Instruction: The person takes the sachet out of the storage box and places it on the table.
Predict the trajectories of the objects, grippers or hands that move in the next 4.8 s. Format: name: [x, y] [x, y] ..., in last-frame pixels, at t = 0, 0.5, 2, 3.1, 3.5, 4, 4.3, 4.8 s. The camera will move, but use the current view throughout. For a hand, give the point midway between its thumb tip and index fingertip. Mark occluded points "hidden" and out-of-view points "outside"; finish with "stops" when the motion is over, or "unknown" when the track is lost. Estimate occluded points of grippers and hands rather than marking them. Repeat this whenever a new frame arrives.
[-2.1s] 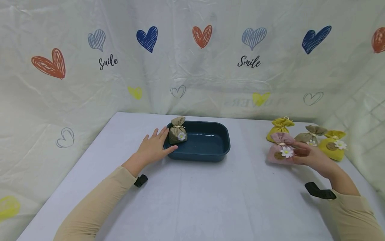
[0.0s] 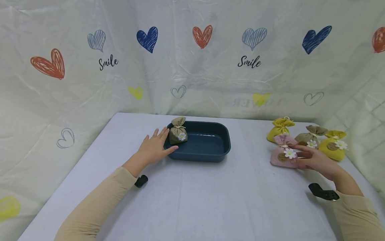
right hand: [296, 155] [299, 156] [295, 137] [252, 126] [231, 128] [214, 130] [203, 132] [193, 134]

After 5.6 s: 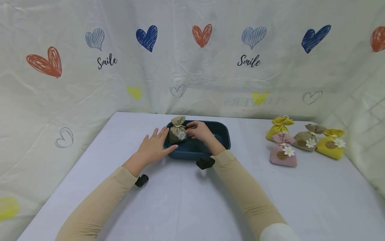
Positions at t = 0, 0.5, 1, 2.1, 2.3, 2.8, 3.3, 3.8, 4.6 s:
beige sachet with white flower: [177, 132] [177, 132] [177, 132] [179, 132] [179, 131] [183, 129] [185, 131] [188, 131] [201, 131]
right hand: [190, 129] [187, 130] [185, 131] [187, 131] [187, 131] [190, 129] [193, 130] [197, 129] [211, 130]

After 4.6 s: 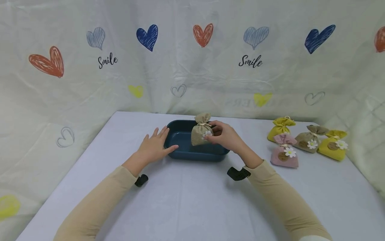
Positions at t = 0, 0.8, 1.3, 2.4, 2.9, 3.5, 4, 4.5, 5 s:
beige sachet with white flower: [202, 131] [218, 131] [230, 129] [260, 128] [272, 130] [286, 131] [295, 134] [302, 136] [310, 139]
right hand: [211, 131] [228, 130] [241, 129] [273, 128] [285, 130] [299, 131] [312, 134] [314, 137] [323, 142]

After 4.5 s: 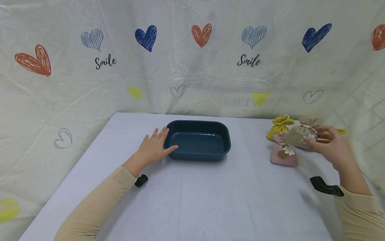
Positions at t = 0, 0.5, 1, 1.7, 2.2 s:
beige sachet with white flower: [301, 135] [310, 138] [317, 145] [323, 154] [323, 158]
right hand: [313, 135] [323, 140] [331, 149] [339, 157] [336, 159]

